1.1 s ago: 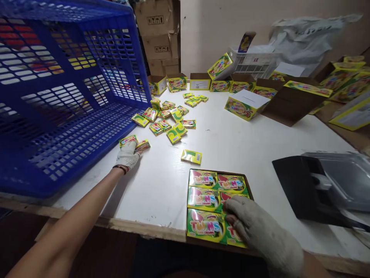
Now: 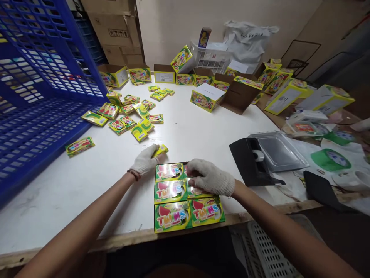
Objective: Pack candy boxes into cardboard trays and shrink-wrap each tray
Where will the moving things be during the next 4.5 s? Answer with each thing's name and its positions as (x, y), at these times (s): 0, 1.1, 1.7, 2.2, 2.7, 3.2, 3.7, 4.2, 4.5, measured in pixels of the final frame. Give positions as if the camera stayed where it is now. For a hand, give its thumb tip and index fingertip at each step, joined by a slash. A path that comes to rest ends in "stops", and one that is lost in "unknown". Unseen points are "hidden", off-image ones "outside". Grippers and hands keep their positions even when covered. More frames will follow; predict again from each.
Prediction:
clear plastic tray cover: hidden hidden hidden hidden hidden hidden (191, 175) (184, 191) (187, 195)
yellow-green candy box: (161, 151) (175, 170) hidden hidden hidden hidden (170, 173) stops
left hand: (165, 153)/(162, 149) (175, 167)/(175, 165) (193, 186)/(188, 164) (196, 188)/(196, 172) (195, 187)/(196, 172) (196, 186)/(197, 171) (170, 118)/(150, 83) (162, 164)/(160, 163) (158, 166)/(160, 173)
right hand: (189, 180)/(189, 175) (196, 160)/(190, 160) (191, 166)/(187, 160) (271, 159)/(274, 159) (274, 150)/(275, 152) (272, 151)/(277, 151) (262, 125)/(268, 127) (198, 156)/(198, 160) (201, 159)/(202, 167)

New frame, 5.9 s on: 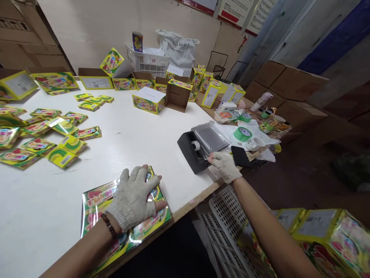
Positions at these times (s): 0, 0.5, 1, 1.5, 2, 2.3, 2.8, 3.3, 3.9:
yellow cardboard tray filled with candy boxes: (126, 216) (126, 216) (126, 216) (127, 207) (134, 176) stops
clear plastic tray cover: (126, 214) (127, 215) (130, 215) (127, 206) (134, 174) stops
left hand: (165, 200)/(160, 178) (165, 201)/(160, 178) (164, 196)/(160, 176) (152, 231)/(162, 211) (137, 206)/(149, 195) (143, 197)/(148, 192) (141, 200)/(144, 201) (138, 202)/(142, 203) (138, 204)/(141, 207)
right hand: (209, 159)/(212, 163) (209, 172)/(213, 176) (162, 191)/(167, 189) (178, 183)/(179, 183) (211, 161)/(214, 164) (212, 169)/(215, 174) (184, 188)/(189, 195) (149, 195)/(156, 204) (153, 192)/(158, 201)

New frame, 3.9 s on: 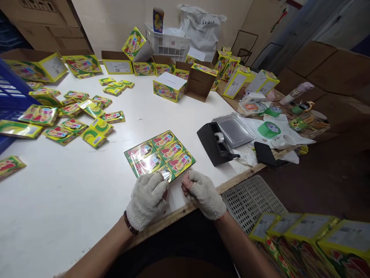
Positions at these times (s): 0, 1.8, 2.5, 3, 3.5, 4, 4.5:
yellow cardboard tray filled with candy boxes: (160, 159) (156, 159) (163, 151) (162, 151) (163, 151) (161, 153) (160, 158)
clear plastic tray cover: (160, 158) (155, 157) (162, 149) (162, 149) (163, 149) (161, 151) (160, 156)
left hand: (163, 186)/(165, 190) (147, 190)/(152, 182) (164, 173)/(161, 179) (162, 177)/(165, 171) (171, 173)/(171, 176) (138, 166)/(144, 160) (153, 183)/(157, 182)
right hand: (180, 178)/(184, 187) (232, 150)/(227, 148) unknown

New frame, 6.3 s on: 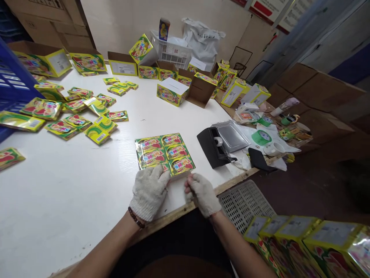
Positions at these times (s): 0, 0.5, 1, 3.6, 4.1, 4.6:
yellow cardboard tray filled with candy boxes: (165, 157) (166, 164) (251, 212) hidden hidden hidden
clear plastic tray cover: (165, 155) (167, 162) (266, 222) hidden hidden hidden
open yellow cardboard tray with white underside: (172, 91) (172, 91) (172, 91) (150, 102) (154, 88) (98, 84)
heap of loose candy boxes: (75, 116) (75, 116) (75, 116) (75, 116) (79, 134) hidden
right hand: (187, 175)/(187, 178) (190, 170)/(187, 153) (272, 228)/(254, 217) (156, 94)/(157, 97) (148, 88)/(150, 86) (98, 102)/(96, 103)

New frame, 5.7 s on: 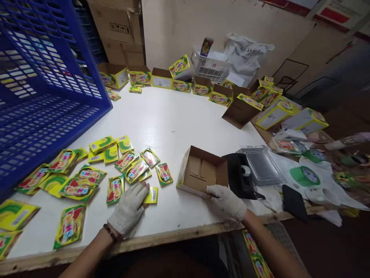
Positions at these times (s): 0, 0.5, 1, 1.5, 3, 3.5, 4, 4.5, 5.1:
open yellow cardboard tray with white underside: (203, 174) (196, 182) (204, 184) (207, 205) stops
heap of loose candy boxes: (107, 171) (86, 169) stops
small stack of candy boxes: hidden hidden hidden (162, 184) (140, 227) (156, 193) (143, 207) (200, 212) (180, 208)
left hand: (143, 200)/(151, 186) (146, 187)/(148, 185) (139, 210)/(137, 196) (145, 177)/(152, 184) (131, 208)/(134, 209) (142, 182)/(152, 175) (122, 197)/(136, 183) (185, 230)/(186, 219) (167, 240)/(167, 217)
right hand: (211, 196)/(204, 198) (185, 172)/(187, 176) (212, 214)/(208, 214) (164, 187)/(164, 186) (145, 239)/(139, 219) (153, 199)/(153, 185) (146, 224)/(146, 190) (203, 215)/(194, 208) (183, 199)/(188, 195)

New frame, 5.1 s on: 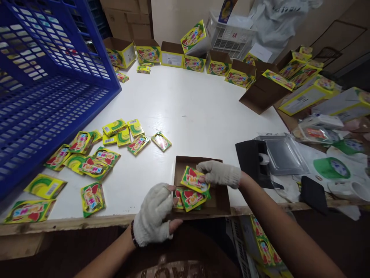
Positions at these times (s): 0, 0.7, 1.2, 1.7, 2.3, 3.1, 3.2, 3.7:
open yellow cardboard tray with white underside: (201, 187) (201, 187) (201, 187) (201, 187) (197, 189) (194, 193) stops
small stack of candy boxes: (192, 191) (185, 188) (183, 188) (182, 188) (181, 188) (176, 198) (176, 200) (183, 193)
left hand: (180, 218)/(180, 199) (189, 220)/(190, 210) (186, 221)/(188, 215) (185, 223)/(188, 215) (173, 194)/(166, 174) (97, 173)/(97, 172) (96, 172)/(101, 169) (123, 165)/(110, 149)
right hand: (196, 183)/(200, 180) (189, 173)/(188, 173) (183, 169)/(181, 169) (183, 174)/(179, 164) (189, 202)/(189, 190) (170, 185)/(164, 180) (164, 180)/(159, 170) (194, 173)/(193, 171)

